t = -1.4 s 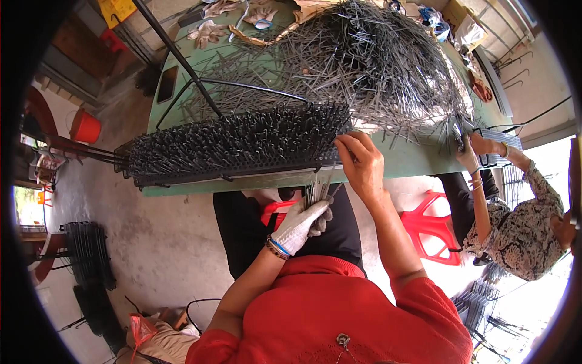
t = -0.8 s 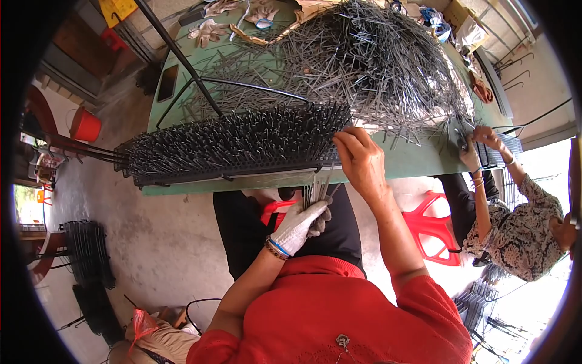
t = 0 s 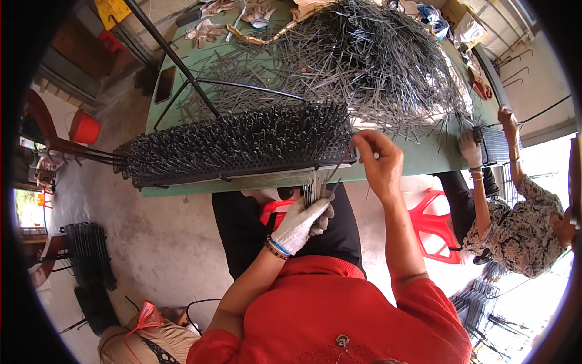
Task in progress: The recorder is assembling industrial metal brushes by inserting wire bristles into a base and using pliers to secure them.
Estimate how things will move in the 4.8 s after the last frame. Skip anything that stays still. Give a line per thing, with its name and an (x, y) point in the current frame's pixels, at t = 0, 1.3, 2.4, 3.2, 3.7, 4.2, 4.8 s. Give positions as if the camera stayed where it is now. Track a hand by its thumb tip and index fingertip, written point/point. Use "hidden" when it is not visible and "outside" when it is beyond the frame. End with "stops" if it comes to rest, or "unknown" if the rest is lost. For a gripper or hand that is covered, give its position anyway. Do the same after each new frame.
thin metal bristle: hidden hidden hidden (345, 172) (355, 137) hidden hidden
right hand: (356, 142)/(356, 138) (341, 156)/(343, 150) (349, 139)/(351, 134) (357, 145)/(353, 149) (360, 130)/(363, 127) (344, 141)/(348, 136) (344, 167)/(341, 171)

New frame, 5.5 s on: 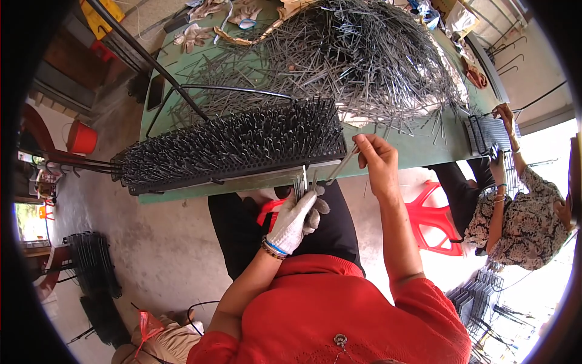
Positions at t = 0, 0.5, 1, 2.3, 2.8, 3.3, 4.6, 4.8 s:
thin metal bristle: (343, 163) (343, 164) (347, 132) (346, 134) hidden hidden hidden hidden
right hand: (358, 139)/(351, 143) (354, 141)/(350, 142) (350, 125)/(350, 120) (350, 127)/(350, 125) (341, 134)/(341, 126) (341, 139)/(342, 132) (327, 134)/(329, 128) (323, 137)/(326, 131)

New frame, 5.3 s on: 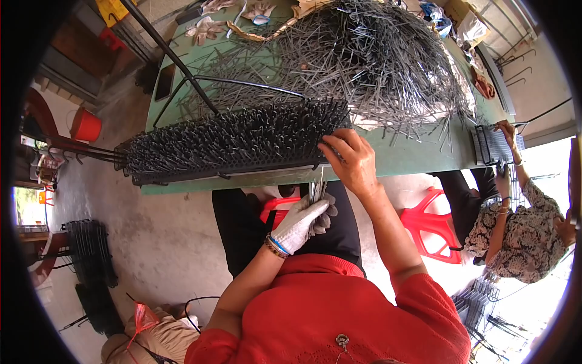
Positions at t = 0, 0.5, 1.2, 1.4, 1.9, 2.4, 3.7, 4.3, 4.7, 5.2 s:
bundle of thin metal bristles: (316, 192) (318, 193) (318, 195) (318, 194) (308, 190) (308, 195) (300, 172) (323, 189) (318, 186) (316, 187)
thin metal bristle: hidden hidden hidden (332, 179) (345, 129) hidden hidden hidden hidden hidden
thin metal bristle: hidden hidden hidden hidden hidden hidden hidden (332, 186) (345, 170) (354, 134)
left hand: (324, 203)/(331, 202) (326, 203)/(332, 202) (326, 204)/(333, 202) (327, 203)/(335, 201) (318, 196)/(326, 195) (317, 200)/(326, 198) (310, 178)/(317, 172) (330, 201)/(339, 203) (325, 197)/(333, 201) (323, 201)/(330, 198)
right hand: (326, 146)/(330, 140) (323, 148)/(327, 144) (325, 172)/(326, 168) (343, 155)/(339, 156) (348, 134)/(350, 126) (338, 146)/(335, 137) (318, 205)/(314, 199) (339, 175)/(336, 172) (362, 156)/(359, 152) (360, 135)/(362, 129)

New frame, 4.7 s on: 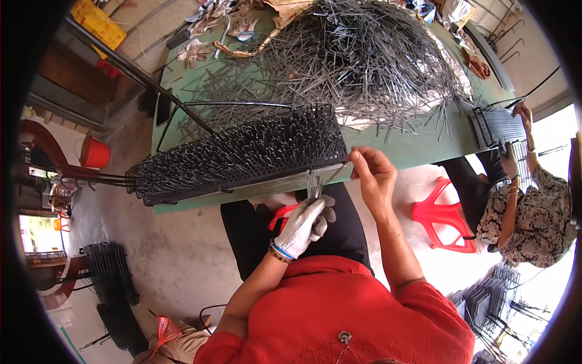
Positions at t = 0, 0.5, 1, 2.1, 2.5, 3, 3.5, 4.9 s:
thin metal bristle: (336, 172) (341, 136) hidden hidden hidden hidden hidden hidden
thin metal bristle: hidden hidden hidden (335, 173) (340, 134) hidden hidden hidden
right hand: (352, 156)/(348, 153) (348, 136)/(349, 130) (334, 144)/(335, 138) (345, 153)/(344, 150) (344, 135)/(346, 128) (330, 148)/(331, 141) (332, 174)/(333, 176) (334, 170)/(335, 171)

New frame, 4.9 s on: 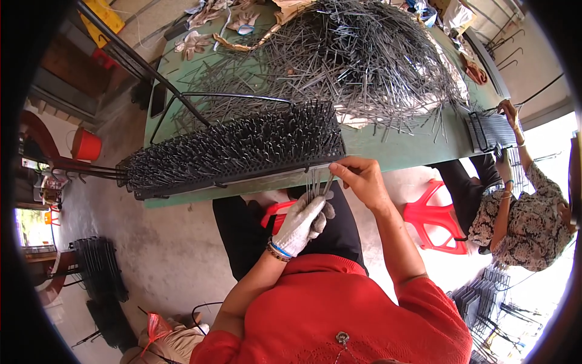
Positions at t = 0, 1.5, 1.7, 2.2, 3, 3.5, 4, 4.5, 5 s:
bundle of thin metal bristles: (314, 189) (314, 190) (313, 190) (317, 191) (317, 178) (264, 70) (329, 83) (326, 83) (302, 112)
thin metal bristle: hidden hidden hidden hidden hidden hidden (341, 89) (347, 86) (341, 117)
left hand: (320, 199)/(330, 197) (320, 202)/(328, 200) (320, 202)/(328, 200) (323, 203)/(330, 202) (327, 190)/(328, 194) (274, 71)/(280, 67) (333, 90)/(337, 93) (328, 88)/(334, 92) (308, 121)/(315, 124)
right hand: (333, 167)/(333, 168) (343, 144)/(344, 136) (342, 145)/(343, 138) (344, 144)/(344, 138) (367, 136)/(367, 130) (361, 142)/(361, 137) (356, 93)/(351, 88) (368, 79)/(363, 77) (349, 119)/(353, 100)

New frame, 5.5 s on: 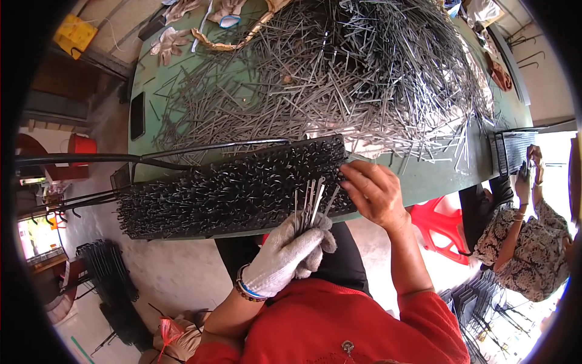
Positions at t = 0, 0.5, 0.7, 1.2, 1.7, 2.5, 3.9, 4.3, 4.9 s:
bundle of thin metal bristles: (311, 207) (320, 213) (323, 219) (328, 224) (326, 229) (327, 231) (326, 230) (327, 231) (331, 233)
thin metal bristle: (331, 200) (368, 198) (365, 162) (350, 160) hidden hidden hidden hidden hidden
thin metal bristle: hidden hidden hidden hidden (341, 224) (376, 181) (350, 173) hidden hidden
left hand: (319, 233)/(326, 226) (327, 236)/(335, 230) (326, 241)/(337, 234) (328, 245)/(341, 238) (335, 245)/(346, 237) (329, 249)/(339, 245) (327, 246)/(337, 245) (329, 247)/(339, 243) (332, 249)/(342, 246)
right hand: (350, 182)/(346, 170) (401, 171)/(392, 172) (396, 156)/(394, 150) (356, 170)/(358, 162) (349, 208)/(348, 197) (405, 173)/(404, 170) (354, 185)/(354, 173) (355, 181)/(354, 169) (354, 185)/(351, 177)

